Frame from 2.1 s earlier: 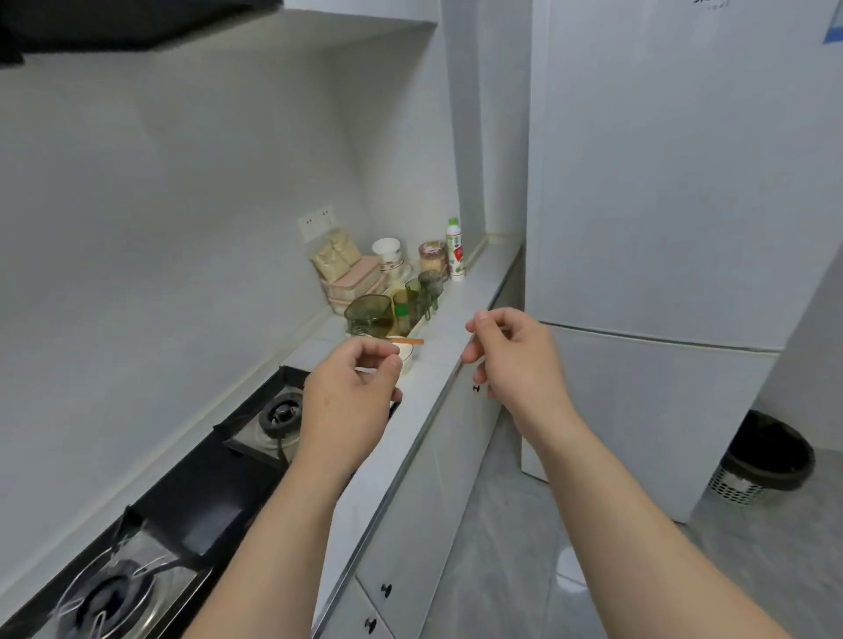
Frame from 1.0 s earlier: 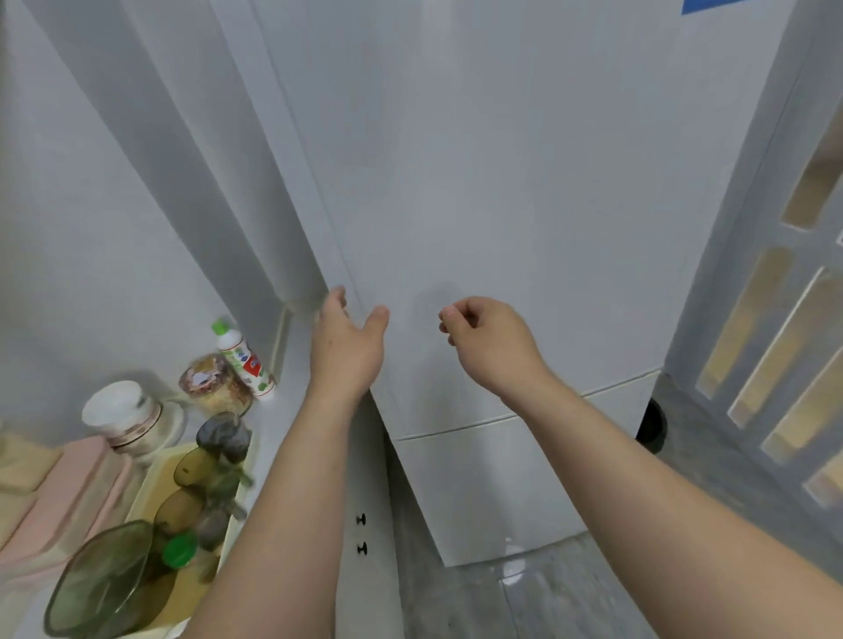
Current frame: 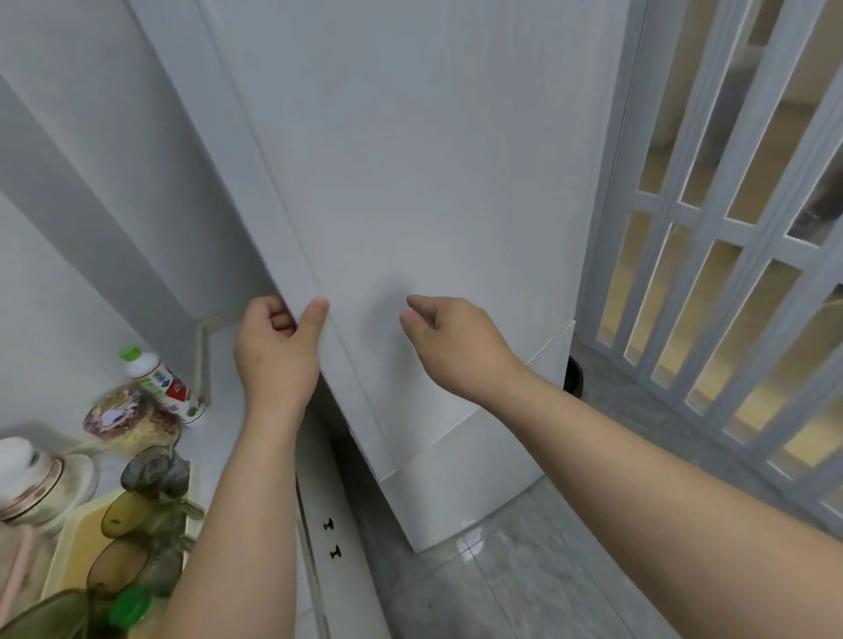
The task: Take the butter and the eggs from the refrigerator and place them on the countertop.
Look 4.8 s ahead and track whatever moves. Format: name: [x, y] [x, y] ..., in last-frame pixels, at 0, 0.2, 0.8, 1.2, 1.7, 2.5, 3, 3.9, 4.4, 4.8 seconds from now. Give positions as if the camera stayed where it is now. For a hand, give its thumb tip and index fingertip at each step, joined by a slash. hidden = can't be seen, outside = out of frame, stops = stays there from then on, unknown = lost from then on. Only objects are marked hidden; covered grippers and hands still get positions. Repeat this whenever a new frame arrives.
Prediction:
white upper refrigerator door: [428, 178] [435, 180] [660, 222] [788, 232] outside [826, 106] stops
clear plastic bag of eggs: hidden hidden hidden [631, 211] [631, 211] [631, 211] [656, 178] [649, 174] [639, 166] [624, 163]
left hand: [317, 297]/[301, 308] [375, 339]/[357, 357] [723, 513]/[758, 499] [802, 487]/[832, 482] [766, 420]/[788, 415] [611, 167]/[620, 162] [678, 165]/[681, 149] [667, 109]/[655, 122] [667, 114]/[673, 109] [664, 122]/[666, 106]
right hand: [410, 308]/[412, 291] [463, 364]/[458, 337] [806, 525]/[787, 551] outside outside [706, 195]/[720, 161] [733, 140]/[725, 145] [738, 147]/[749, 170] [691, 124]/[700, 158] [645, 134]/[664, 154]

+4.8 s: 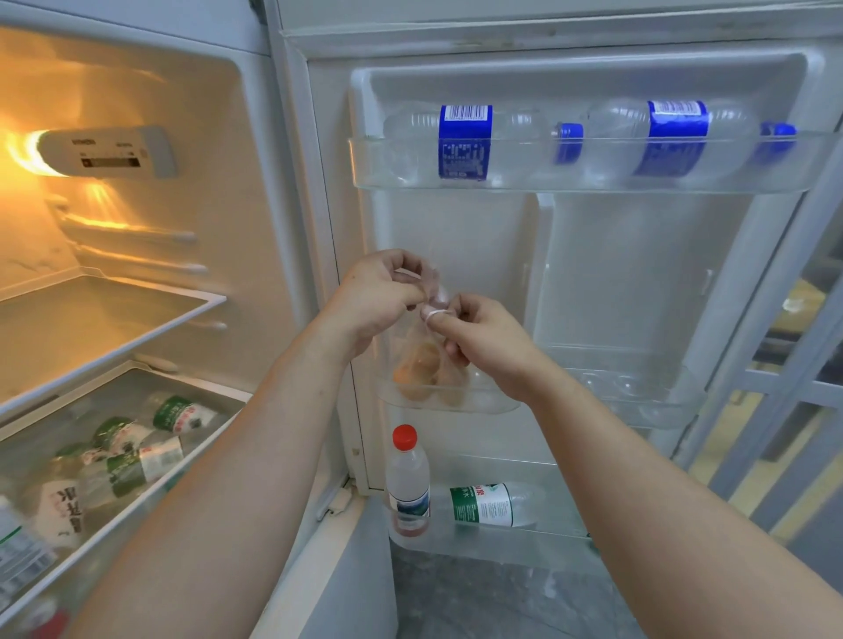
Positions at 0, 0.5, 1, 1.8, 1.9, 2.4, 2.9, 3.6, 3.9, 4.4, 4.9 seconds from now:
white upper refrigerator door: [553, 277] [553, 277] [553, 277] [553, 277] [553, 277] [553, 277] [553, 277] [562, 281] [571, 296] [618, 317] [674, 399]
clear plastic bag of eggs: [427, 356] [435, 355] [432, 355] [428, 353] [433, 349] [530, 326] outside outside outside outside outside
left hand: [433, 294]/[431, 280] [428, 348]/[409, 331] [424, 346]/[423, 333] [407, 331]/[414, 323] [405, 314]/[412, 321] [494, 288]/[552, 303] [810, 364]/outside [814, 314]/[832, 327] [810, 319]/[813, 327] outside outside
right hand: [422, 309]/[445, 325] [436, 316]/[439, 341] [435, 323]/[454, 345] [429, 348]/[458, 354] [439, 330]/[450, 344] [525, 272]/[514, 301] outside [808, 312]/[782, 275] [801, 319]/[766, 284] outside/[817, 315] outside

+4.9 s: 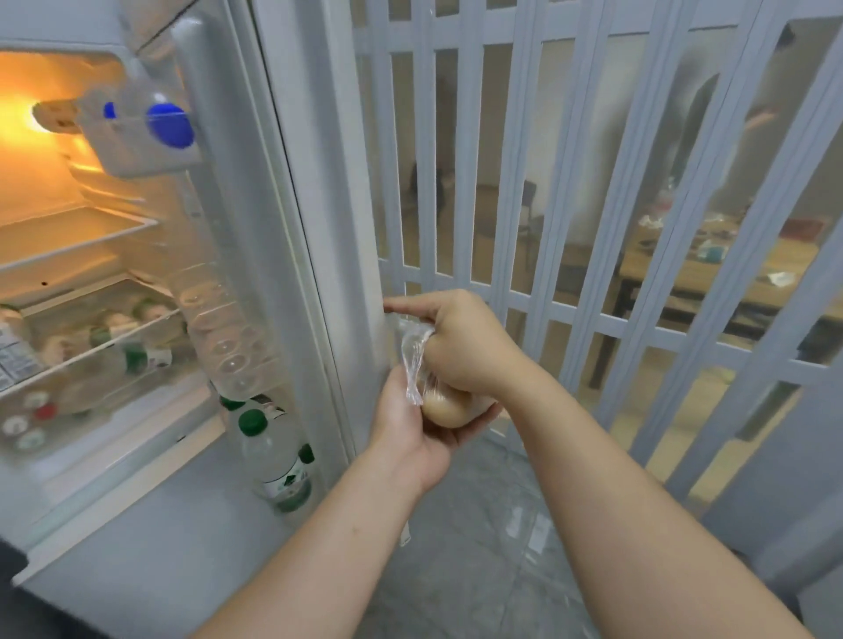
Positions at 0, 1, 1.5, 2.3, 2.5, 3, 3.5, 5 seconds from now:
white upper refrigerator door: [270, 264] outside [2, 223] outside outside hidden hidden hidden
clear plastic bag of eggs: [439, 389] [31, 477] outside outside outside hidden hidden hidden
left hand: [430, 345]/[461, 340] [11, 423]/[48, 411] outside outside outside unknown
right hand: [430, 336]/[379, 300] [21, 413]/outside outside outside outside unknown

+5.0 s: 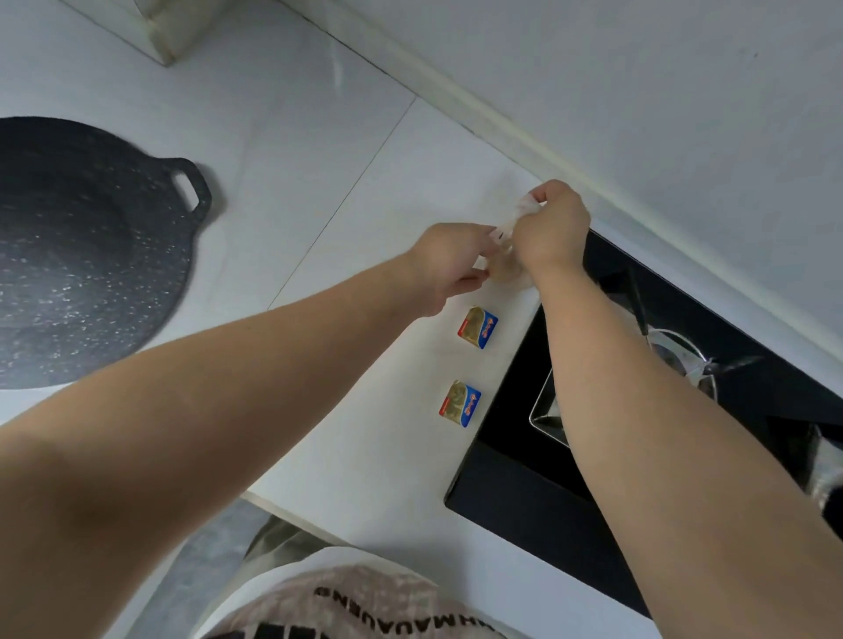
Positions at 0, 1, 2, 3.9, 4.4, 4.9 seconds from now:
left hand: [498, 246]/[507, 243] [474, 265]/[493, 248] outside outside outside outside
right hand: [539, 217]/[525, 205] [532, 252]/[539, 220] outside outside outside outside

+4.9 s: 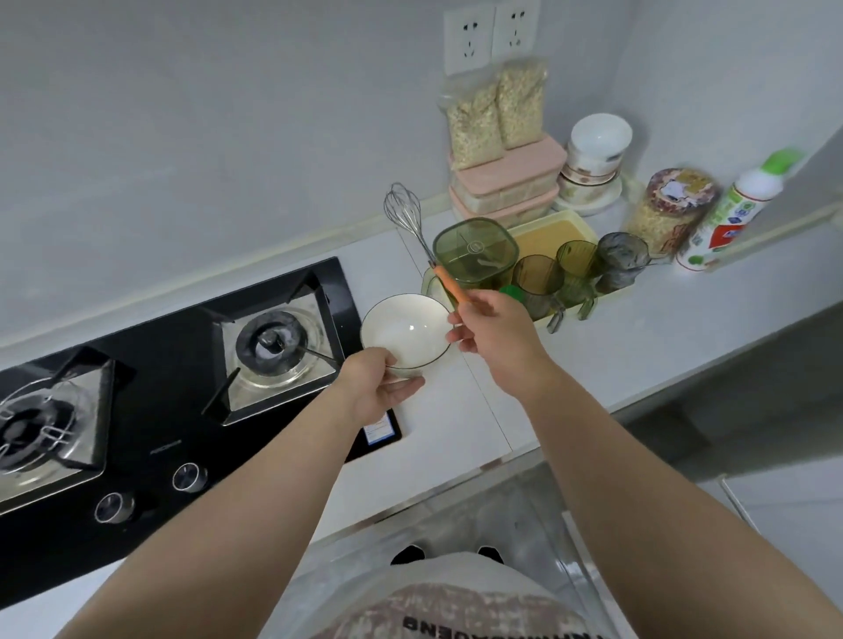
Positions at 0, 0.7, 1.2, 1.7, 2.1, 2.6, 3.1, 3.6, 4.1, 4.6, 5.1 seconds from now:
white bowl with dark rim: [406, 332] [242, 365] outside outside outside outside outside outside outside outside outside
wire whisk with orange handle: [429, 253] [247, 269] outside outside outside outside outside outside outside outside outside
left hand: [396, 367]/[399, 362] [205, 375]/[225, 381] outside outside outside outside outside outside outside outside outside
right hand: [462, 303]/[456, 299] [374, 229]/[343, 237] [100, 375]/[52, 391] outside outside outside outside outside outside outside outside

